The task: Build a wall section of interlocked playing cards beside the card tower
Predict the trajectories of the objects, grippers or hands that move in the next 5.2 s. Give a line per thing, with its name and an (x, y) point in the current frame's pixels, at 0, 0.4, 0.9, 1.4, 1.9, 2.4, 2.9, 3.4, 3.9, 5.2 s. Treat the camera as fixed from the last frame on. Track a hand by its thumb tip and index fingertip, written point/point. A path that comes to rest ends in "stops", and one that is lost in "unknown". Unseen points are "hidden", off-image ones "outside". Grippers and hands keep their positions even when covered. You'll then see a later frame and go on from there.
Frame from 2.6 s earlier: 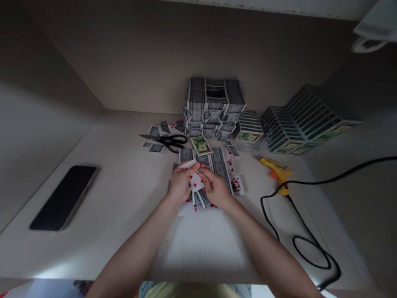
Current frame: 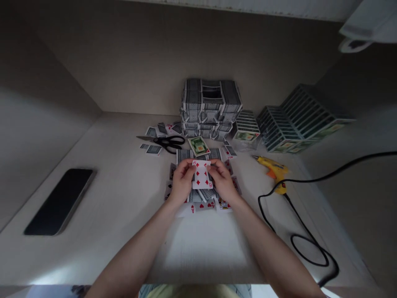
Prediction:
six of diamonds playing card: (202, 175) (202, 175) (201, 176) (203, 177) (204, 179) (203, 178) (204, 183) (204, 186) (202, 181) (199, 178)
left hand: (196, 167)/(197, 165) (196, 167)/(198, 166) (196, 167)/(197, 166) (195, 168)/(198, 167) (194, 170)/(199, 169) (197, 170)/(201, 169) (196, 173)/(202, 173) (195, 175)/(201, 176) (200, 168)/(200, 171) (201, 168)/(199, 173)
right hand: (207, 166)/(207, 166) (207, 167)/(208, 166) (206, 167)/(208, 167) (207, 168)/(207, 167) (209, 170)/(208, 170) (209, 170)/(210, 169) (211, 164)/(206, 170) (205, 168)/(207, 178) (205, 167)/(208, 179) (203, 171)/(202, 180)

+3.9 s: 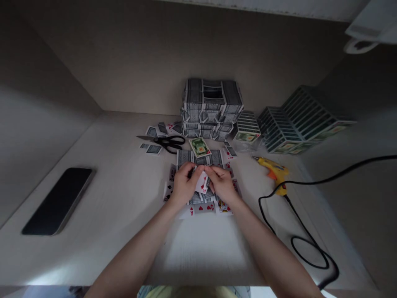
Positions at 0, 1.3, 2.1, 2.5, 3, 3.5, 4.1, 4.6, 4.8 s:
six of diamonds playing card: (202, 181) (199, 179) (199, 177) (202, 169) stops
right hand: (205, 168)/(208, 179) (204, 172)/(202, 181) (204, 171)/(199, 174) (206, 168)/(204, 167) stops

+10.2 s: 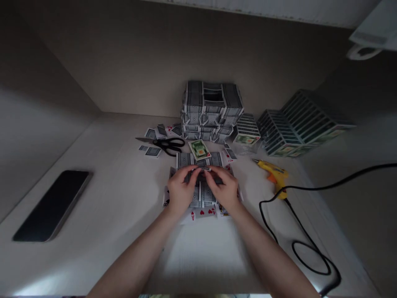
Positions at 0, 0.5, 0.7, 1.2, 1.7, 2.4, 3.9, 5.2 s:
six of diamonds playing card: (203, 170) (203, 170) (203, 170) (198, 168) (196, 169) (199, 169) (201, 169) (198, 176)
left hand: (198, 171)/(197, 167) (201, 175)/(203, 173) (200, 173)/(201, 169) (203, 172)/(193, 160) (205, 174)/(193, 159) (199, 167)/(191, 165) (203, 171)/(198, 173) (197, 169)/(194, 162)

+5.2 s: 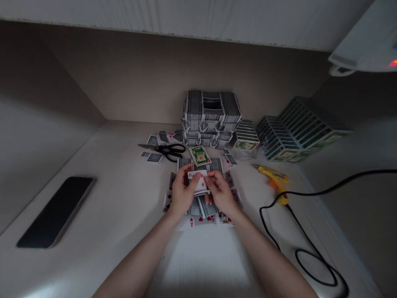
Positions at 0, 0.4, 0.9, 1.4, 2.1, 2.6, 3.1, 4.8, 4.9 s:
six of diamonds playing card: (198, 181) (198, 181) (197, 184) (197, 187) (197, 188) (199, 190) (198, 192) (199, 185) (199, 185)
left hand: (198, 175)/(195, 167) (192, 176)/(193, 178) (189, 178)/(195, 177) (190, 180)/(195, 180) (191, 181)/(196, 182) (192, 181)/(197, 182) (191, 183)/(197, 185) (198, 175)/(202, 178) (198, 175)/(203, 178)
right hand: (205, 177)/(205, 178) (205, 178)/(206, 178) (204, 179)/(203, 178) (203, 181)/(204, 180) (202, 182)/(201, 185) (206, 176)/(205, 195) (202, 181)/(200, 195) (204, 180)/(204, 191) (204, 180)/(205, 191)

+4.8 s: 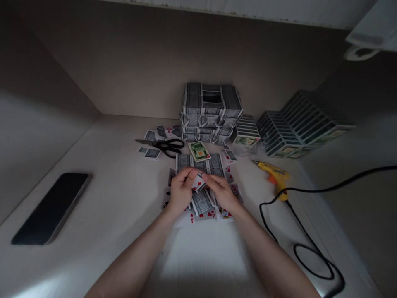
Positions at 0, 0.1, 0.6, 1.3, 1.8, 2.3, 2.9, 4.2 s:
right hand: (203, 177)/(203, 188) (203, 177)/(204, 188) (205, 177)/(211, 189) (204, 178)/(209, 189) (203, 176)/(201, 185) (202, 177)/(195, 179) stops

